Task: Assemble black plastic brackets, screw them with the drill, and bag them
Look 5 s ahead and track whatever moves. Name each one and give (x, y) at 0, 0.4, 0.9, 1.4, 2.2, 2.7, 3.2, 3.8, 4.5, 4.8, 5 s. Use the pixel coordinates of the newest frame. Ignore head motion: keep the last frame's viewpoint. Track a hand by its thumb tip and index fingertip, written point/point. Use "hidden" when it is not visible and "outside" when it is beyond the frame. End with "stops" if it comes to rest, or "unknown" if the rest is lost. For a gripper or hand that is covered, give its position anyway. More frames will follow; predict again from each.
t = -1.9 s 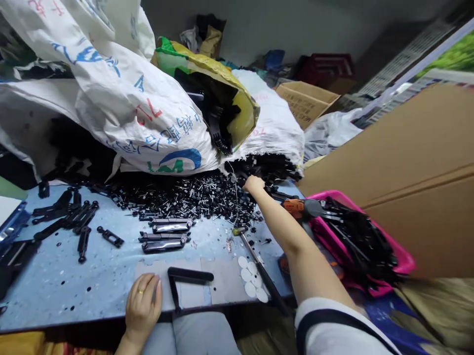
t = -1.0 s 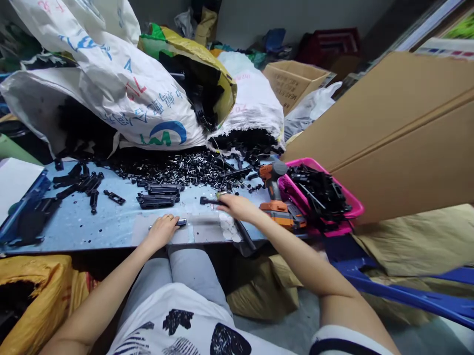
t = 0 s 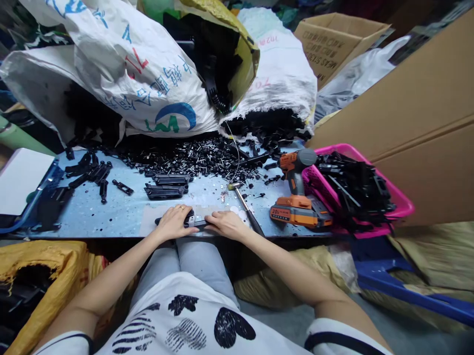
black hinged plastic bracket: (185, 218) (181, 221) (182, 215) (182, 215) (182, 217) (175, 218) (174, 218) (198, 216) (191, 282) (175, 213) (170, 199)
long flat black plastic arm: (203, 223) (199, 221) (207, 221) (210, 226) (210, 226) (210, 226) (210, 226) (206, 223) (183, 298) hidden hidden
left hand: (196, 228)/(192, 212) (193, 228)/(189, 216) (188, 163)/(193, 163) (161, 202)/(164, 197) (166, 215)/(175, 209) (179, 227)/(175, 231) (181, 224)/(178, 225) (198, 227)/(196, 211) (168, 304)/(192, 253) (182, 221)/(174, 197) (179, 203)/(169, 182)
right hand: (206, 227)/(208, 221) (204, 224)/(204, 218) (214, 210)/(213, 203) (215, 170)/(214, 167) (206, 211)/(203, 214) (170, 221)/(163, 210) (182, 224)/(176, 210) (209, 224)/(214, 212) (185, 230)/(172, 221) (170, 185)/(170, 181) (164, 179)/(162, 176)

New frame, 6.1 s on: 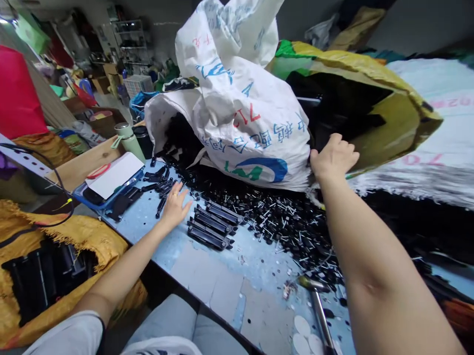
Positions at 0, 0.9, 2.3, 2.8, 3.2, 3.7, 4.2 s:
black plastic channel bar: hidden (276, 275) (253, 293) (241, 295) (229, 297) (231, 292) (225, 302)
left hand: (191, 199)/(188, 189) (169, 190)/(168, 193) (235, 293)/(244, 274) (230, 286)/(240, 272) (220, 294)/(227, 272) (220, 286)/(236, 281) (243, 288)/(249, 271)
right hand: (313, 149)/(334, 138) (276, 298)/(281, 289) (243, 298)/(244, 266) (234, 293)/(238, 265) (315, 240)/(314, 229) (343, 252)/(348, 250) (312, 301)/(297, 277)

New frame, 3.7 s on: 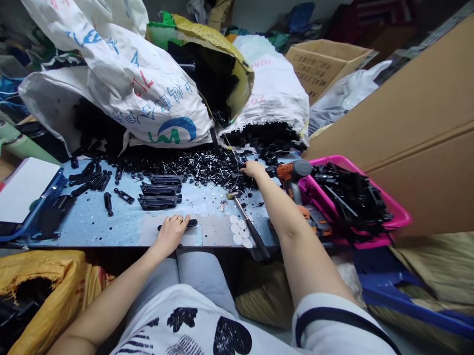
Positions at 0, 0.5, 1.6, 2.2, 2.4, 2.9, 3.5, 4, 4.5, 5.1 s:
black plastic channel bar: (188, 224) (181, 226) (178, 227) (172, 225) (171, 226) (175, 229) (183, 226) (183, 226) (183, 226) (177, 227)
long flat black plastic arm: hidden (218, 191) hidden (194, 231) (195, 230) (194, 226) (202, 233) (212, 230) stops
left hand: (180, 226)/(190, 217) (187, 210)/(191, 202) (192, 230)/(190, 223) (190, 226)/(190, 218) (197, 239)/(191, 221) (193, 236)/(188, 223) (197, 184)/(200, 184) (161, 214)/(162, 214) (162, 221)/(162, 221) (177, 236)/(167, 232)
right hand: (242, 168)/(245, 166) (217, 189)/(212, 184) unknown

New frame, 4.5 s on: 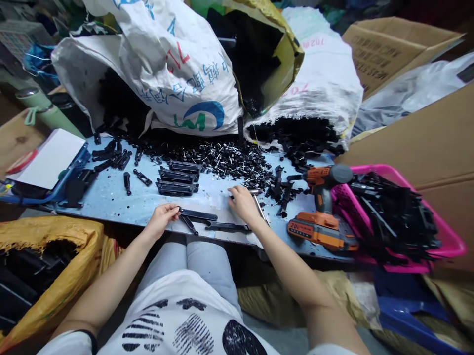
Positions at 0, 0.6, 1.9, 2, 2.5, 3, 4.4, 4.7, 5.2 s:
left hand: (180, 208)/(179, 207) (192, 224)/(182, 219) (178, 215)/(177, 214) (178, 215)/(177, 216) (178, 214)/(179, 212) (180, 214)/(179, 214) (177, 220)/(176, 215) (176, 220)/(175, 216) (171, 224)/(176, 219)
right hand: (230, 198)/(226, 193) (198, 218)/(195, 212) (191, 214)/(188, 210) (191, 214)/(188, 210) (191, 215)/(189, 210) (190, 214)/(189, 209) (185, 213)/(187, 216) stops

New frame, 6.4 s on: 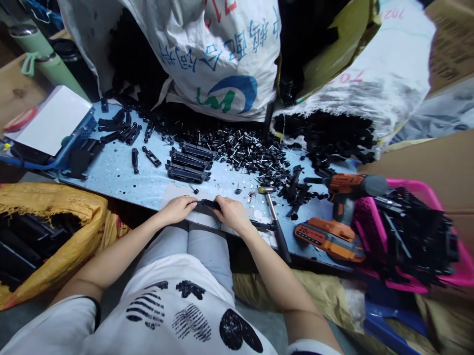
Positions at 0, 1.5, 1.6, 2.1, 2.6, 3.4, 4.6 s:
black plastic channel bar: (213, 205) (221, 201) (222, 202) (212, 207) (219, 206) (222, 208) (220, 213)
long flat black plastic arm: (257, 226) (223, 256) (224, 256) (255, 236) (255, 236) (255, 236) (251, 230)
left hand: (196, 204)/(200, 202) (213, 201)/(216, 188) (213, 202)/(218, 187) (194, 195)/(197, 181) (201, 186)/(200, 185) (204, 202)/(208, 196) (227, 225)/(226, 211)
right hand: (212, 208)/(214, 204) (220, 207)/(221, 186) (220, 210)/(224, 187) (207, 209)/(202, 195) (241, 195)/(239, 189) (243, 213)/(236, 212) (235, 225)/(231, 212)

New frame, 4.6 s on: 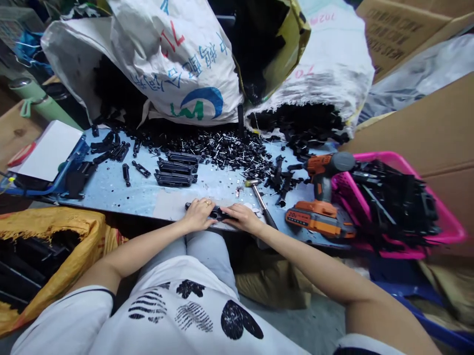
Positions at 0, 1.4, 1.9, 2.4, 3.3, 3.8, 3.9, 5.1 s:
black plastic channel bar: (211, 211) (191, 217) (192, 225) (182, 207) (170, 186) (163, 190) stops
black plastic channel bar: (241, 117) (241, 117) (241, 117) (241, 117) (241, 117) (242, 109) (233, 118) (208, 194)
left hand: (218, 221)/(215, 207) (183, 229)/(192, 214) (173, 217)/(183, 230) unknown
right hand: (225, 220)/(220, 208) (198, 195)/(184, 202) unknown

